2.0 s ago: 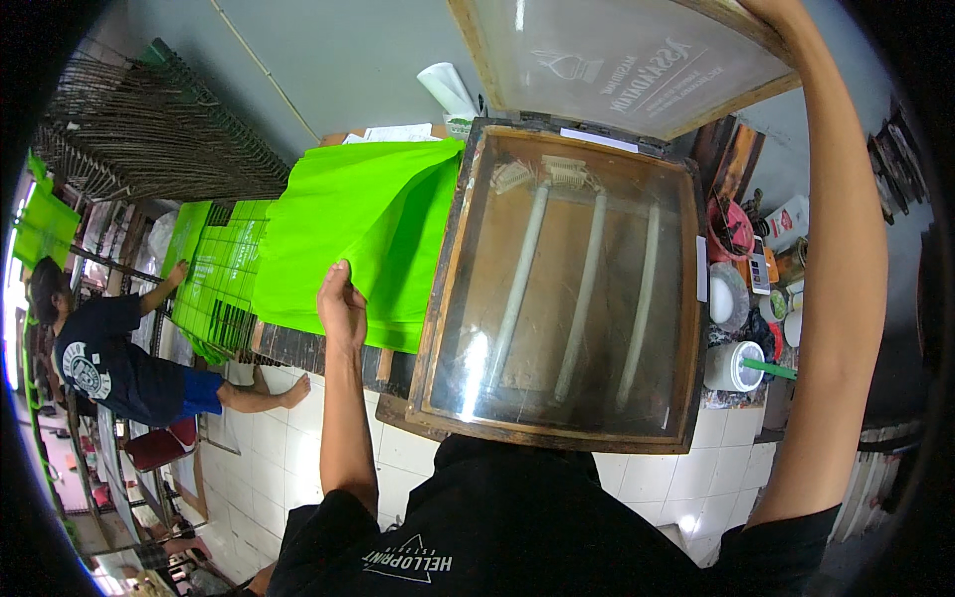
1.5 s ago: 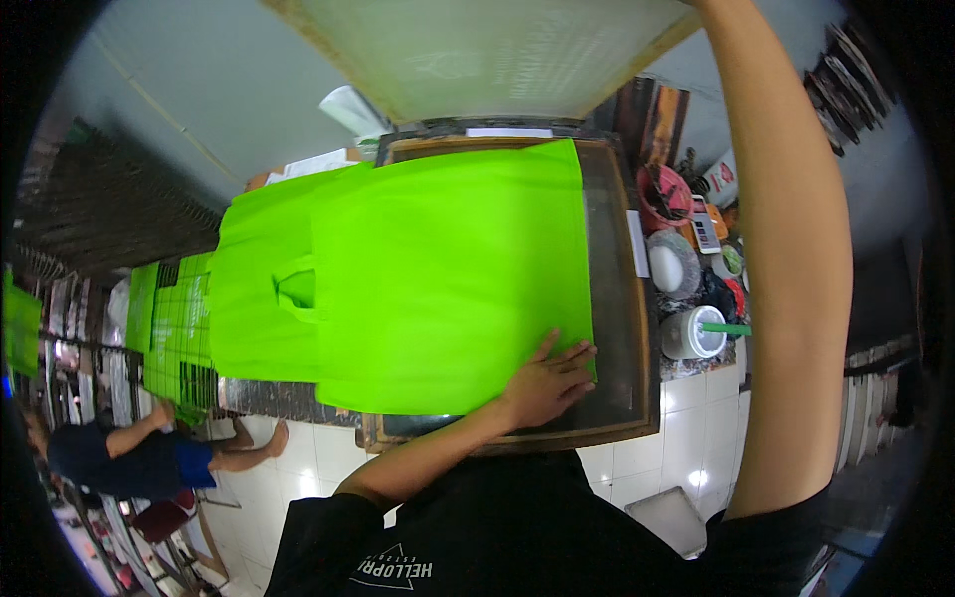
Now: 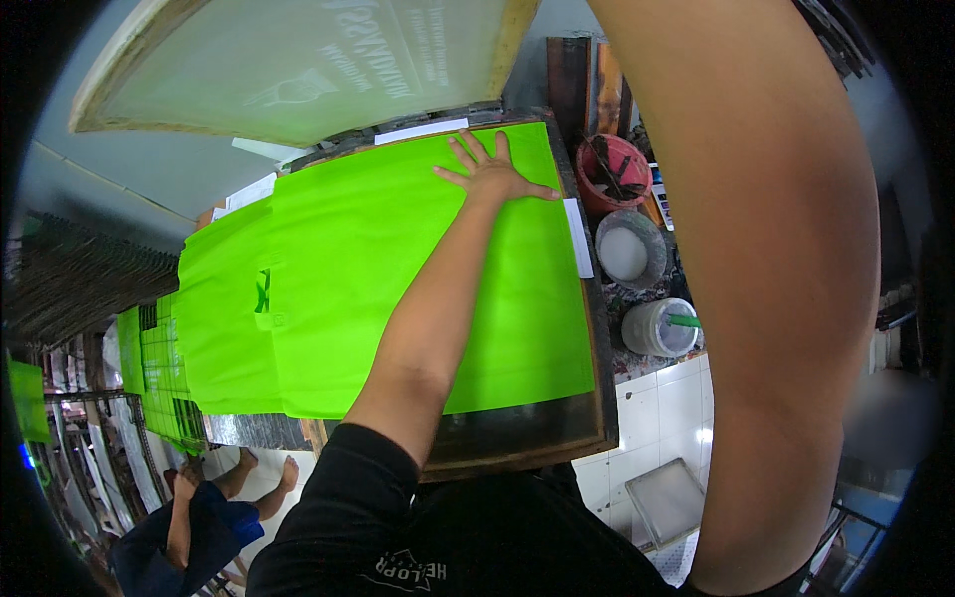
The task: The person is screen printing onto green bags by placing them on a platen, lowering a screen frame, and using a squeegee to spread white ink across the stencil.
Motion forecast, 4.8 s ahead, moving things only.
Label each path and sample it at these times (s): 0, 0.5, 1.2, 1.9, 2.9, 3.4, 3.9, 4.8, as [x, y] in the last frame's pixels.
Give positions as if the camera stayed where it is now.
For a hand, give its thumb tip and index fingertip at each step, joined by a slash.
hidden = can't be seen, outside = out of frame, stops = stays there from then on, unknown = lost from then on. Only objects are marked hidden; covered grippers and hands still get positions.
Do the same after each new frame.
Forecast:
wooden screen printing frame: hidden [312, 60] [414, 262] [415, 258] [402, 268] [402, 268] [402, 268] [342, 78]
squeegee: hidden hidden [407, 344] [391, 244] [382, 192] [399, 332] [424, 372] hidden
green tote bag: [425, 274] [425, 269] [403, 278] [403, 278] [403, 278] [403, 278] [403, 278] [380, 282]

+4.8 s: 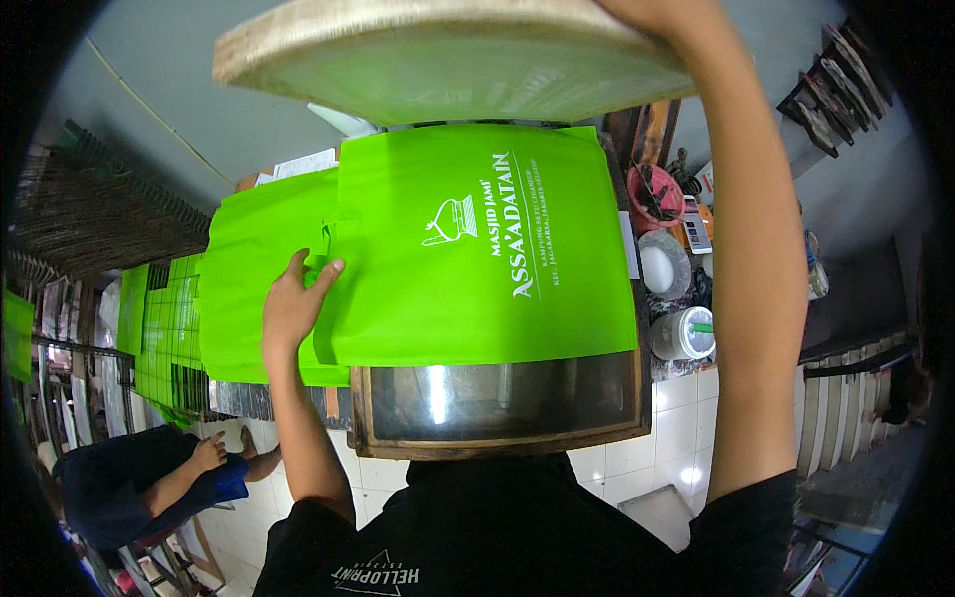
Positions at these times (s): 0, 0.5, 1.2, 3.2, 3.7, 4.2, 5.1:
wooden screen printing frame: [470, 63] [495, 54] [500, 41] hidden hidden [433, 52] [490, 240]
green tote bag: [477, 246] [426, 261] [181, 304] stops
green tote bag: [261, 269] [261, 269] [284, 279] [469, 276] [471, 272] [466, 268] [477, 263]
left hand: [341, 265]/[302, 254] [293, 274]/[289, 264] [347, 386]/[347, 354] [604, 213]/[559, 153] [606, 212]/[558, 147] [607, 182]/[557, 130] [469, 389]/[475, 400]

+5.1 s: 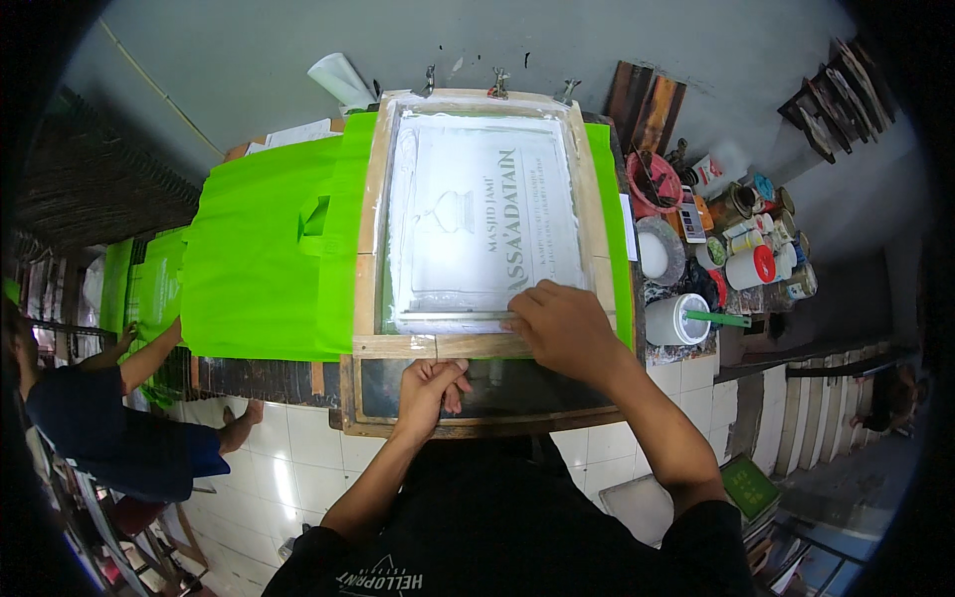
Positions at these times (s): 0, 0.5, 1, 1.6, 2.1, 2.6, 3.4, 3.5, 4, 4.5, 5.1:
squeegee: [480, 318] [480, 330] [478, 332] [477, 334] [472, 231] [471, 103] [448, 140] [463, 150] [468, 102] [472, 148] [477, 245]
left hand: [462, 365]/[467, 377] [398, 299]/[424, 276] [487, 251]/[532, 222] [468, 241]/[502, 203] [316, 303]/[295, 284] [319, 327]/[318, 316] [418, 155]/[413, 134] [427, 166]/[428, 149] [434, 107]/[432, 99] [436, 155]/[427, 144] [434, 251]/[425, 238]
right hand: [514, 326]/[521, 315] [509, 341]/[516, 330] [511, 341]/[512, 337] [510, 340]/[511, 336] [494, 241]/[505, 233] [498, 117]/[502, 100] [467, 146]/[487, 129] [484, 152]/[502, 136] [490, 116]/[512, 104] [487, 163]/[525, 153] [498, 257]/[533, 248]

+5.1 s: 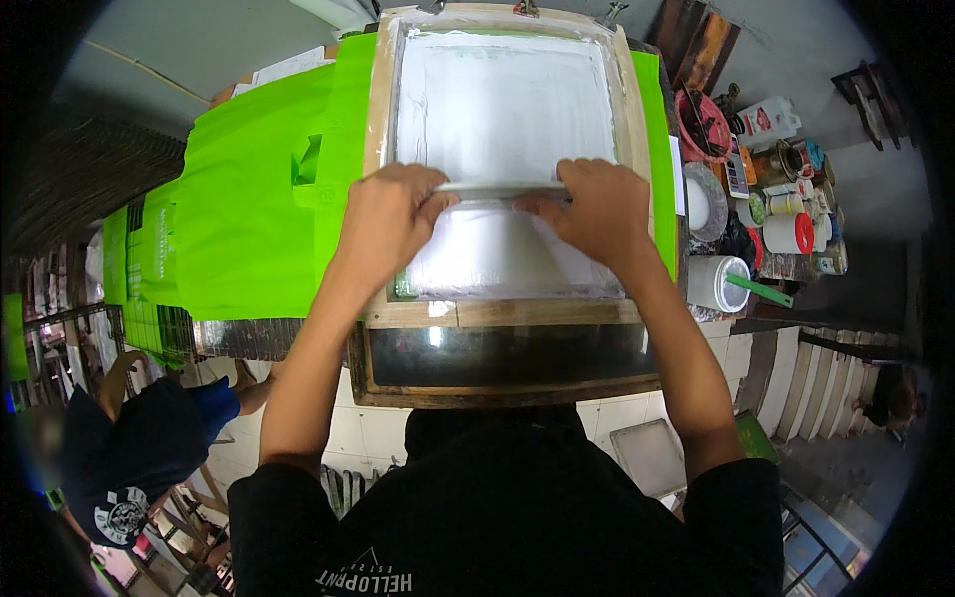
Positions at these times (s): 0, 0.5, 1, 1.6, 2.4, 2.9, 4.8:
wooden screen printing frame: [507, 157] [507, 157] [508, 125] outside outside outside hidden
squeegee: [503, 190] [505, 283] [524, 224] hidden hidden hidden hidden
green tote bag: [495, 172] [495, 172] [495, 172] [458, 171] [130, 288] stops
green tote bag: [251, 201] [251, 201] [251, 201] [251, 201] [267, 202] [340, 225] [488, 172]
left hand: [450, 198]/[438, 182] [444, 314]/[438, 277] [399, 313]/[218, 268] [307, 177]/[304, 169] [321, 303]/[318, 284] [514, 323]/[519, 308] [645, 126]/[592, 48]
right hand: [528, 204]/[569, 194] [547, 299]/[568, 283] [624, 249]/[638, 223] unknown

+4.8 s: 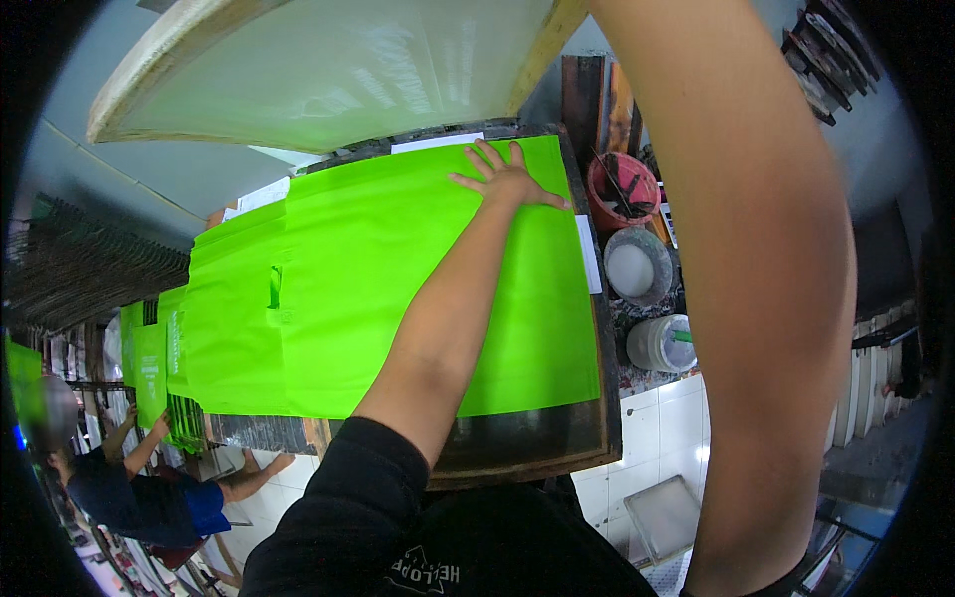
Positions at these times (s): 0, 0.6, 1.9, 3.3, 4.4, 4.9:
wooden screen printing frame: hidden [416, 274] [429, 271] [429, 271] [387, 80] [413, 63]
squeegee: hidden [409, 354] [399, 141] [419, 371] hidden hidden
green tote bag: [433, 281] [435, 281] [435, 281] [435, 281] [416, 286] [239, 356]
left hand: [565, 207]/[507, 142] [412, 419]/[423, 429] [404, 429]/[429, 428] [378, 379]/[373, 368] [298, 291]/[278, 283] [172, 332]/[155, 325]

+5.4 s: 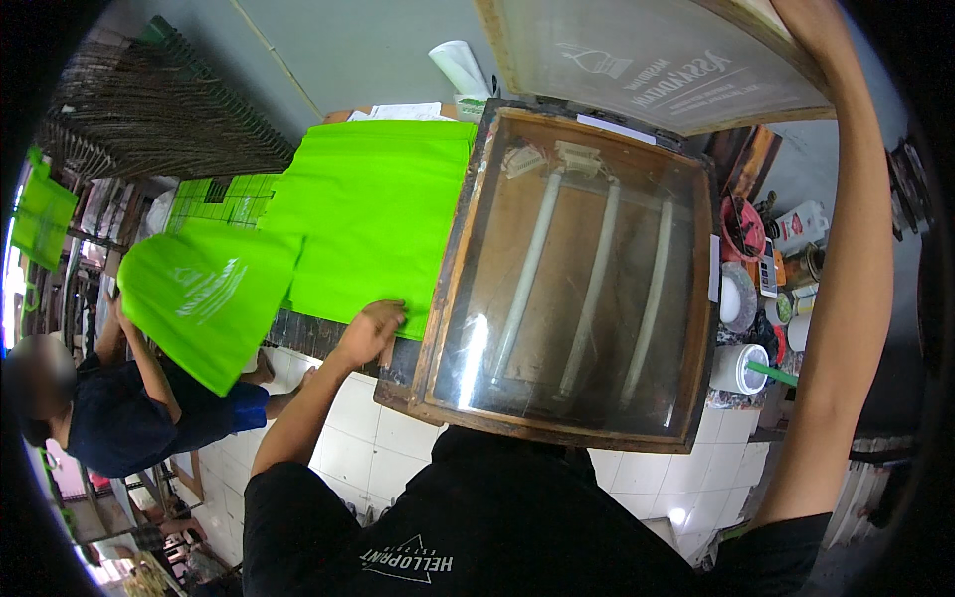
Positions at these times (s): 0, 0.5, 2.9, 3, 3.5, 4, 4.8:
wooden screen printing frame: [649, 63] [632, 60] hidden [607, 52] [585, 231] stops
squeegee: hidden hidden hidden hidden [573, 297] [556, 326] [583, 113]
green tote bag: [373, 216] [395, 265] [549, 252] [558, 248] stops
left hand: [393, 315]/[396, 310] [513, 326]/[519, 320] [705, 205]/[668, 141] [719, 191]/[685, 150] [556, 367]/[554, 384] [556, 375]/[553, 385] [551, 361]/[568, 366]

